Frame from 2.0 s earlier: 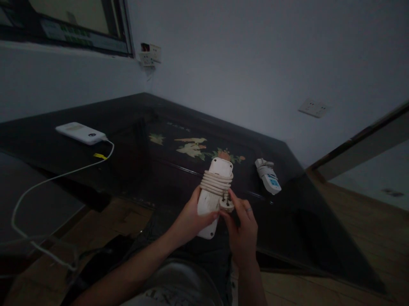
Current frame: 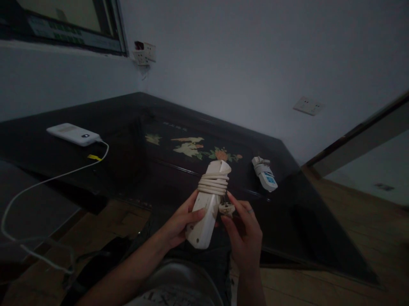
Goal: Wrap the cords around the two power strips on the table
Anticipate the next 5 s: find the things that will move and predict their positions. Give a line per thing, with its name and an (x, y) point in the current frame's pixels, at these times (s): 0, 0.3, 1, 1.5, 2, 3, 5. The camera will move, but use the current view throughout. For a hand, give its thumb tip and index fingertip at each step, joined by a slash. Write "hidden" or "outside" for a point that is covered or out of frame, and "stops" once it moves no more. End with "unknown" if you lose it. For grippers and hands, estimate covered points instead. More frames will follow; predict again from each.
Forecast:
cream power strip with cord: (209, 203) (208, 201) (218, 205) (229, 212) (215, 206) (261, 196) (253, 171)
left hand: (207, 211)/(211, 190) (207, 216)/(208, 187) (213, 224)/(212, 185) (218, 224)/(224, 200) (208, 194)/(225, 209) (249, 192)/(253, 190) (247, 179)/(246, 166)
right hand: (225, 215)/(228, 195) (221, 219)/(227, 198) (227, 225)/(238, 205) (230, 224)/(242, 201) (229, 220)/(238, 204) (250, 211)/(273, 192) (247, 183)/(261, 172)

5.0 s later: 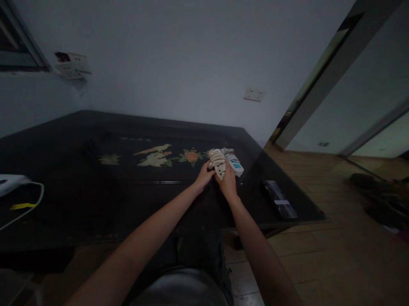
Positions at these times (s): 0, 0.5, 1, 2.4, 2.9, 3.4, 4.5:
right hand: (216, 175)/(226, 161) (216, 177)/(226, 163) (189, 156)/(189, 148) (177, 164)/(172, 165) stops

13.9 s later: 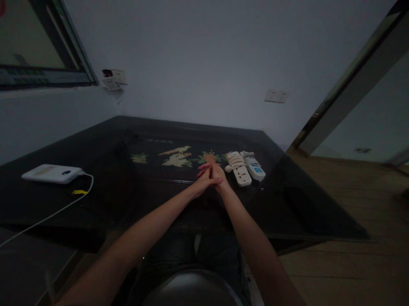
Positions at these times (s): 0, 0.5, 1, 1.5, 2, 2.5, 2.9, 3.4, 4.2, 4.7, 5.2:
cream power strip with cord: (238, 168) (238, 168) (238, 168) (238, 168) (238, 168) (238, 168) (238, 168) (238, 168) (238, 168) (236, 162) (217, 161)
left hand: (222, 182)/(221, 164) (220, 173)/(221, 166) (220, 177)/(221, 166) (219, 174)/(220, 167) (219, 174)/(219, 167) (219, 176)/(220, 166) (220, 172)/(220, 166) (219, 173)/(220, 167) (213, 163)/(214, 159) (215, 172)/(216, 170) (222, 186)/(222, 177)
right hand: (212, 159)/(200, 169) (209, 160)/(199, 166) (208, 161)/(200, 169) (207, 161)/(200, 168) (206, 162)/(199, 167) (204, 162)/(198, 166) (206, 161)/(199, 167) (206, 163)/(199, 166) (218, 159)/(218, 152) (232, 175)/(237, 159) (216, 166)/(225, 155)

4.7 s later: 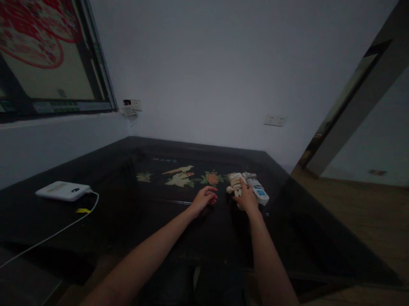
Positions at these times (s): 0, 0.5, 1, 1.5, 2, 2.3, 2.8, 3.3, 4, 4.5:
cream power strip with cord: (237, 184) (218, 183) (218, 178) (221, 182) (216, 181) (214, 178) (232, 196) (221, 179) (218, 179) (229, 203)
left hand: (217, 195)/(217, 192) (223, 209)/(223, 200) (221, 200)/(220, 189) (219, 201)/(218, 192) (216, 194)/(215, 194) (213, 187)/(214, 189) (214, 198)/(218, 204) (207, 185)/(215, 187) (206, 182)/(213, 185) (210, 198)/(213, 206)
right hand: (234, 198)/(239, 181) (217, 188)/(226, 176) (213, 188)/(226, 174) (220, 187)/(221, 184) (213, 191)/(211, 188) (220, 186)/(221, 186) (256, 176)/(254, 180) (266, 180)/(261, 182) (264, 175)/(261, 181) (255, 176)/(256, 177)

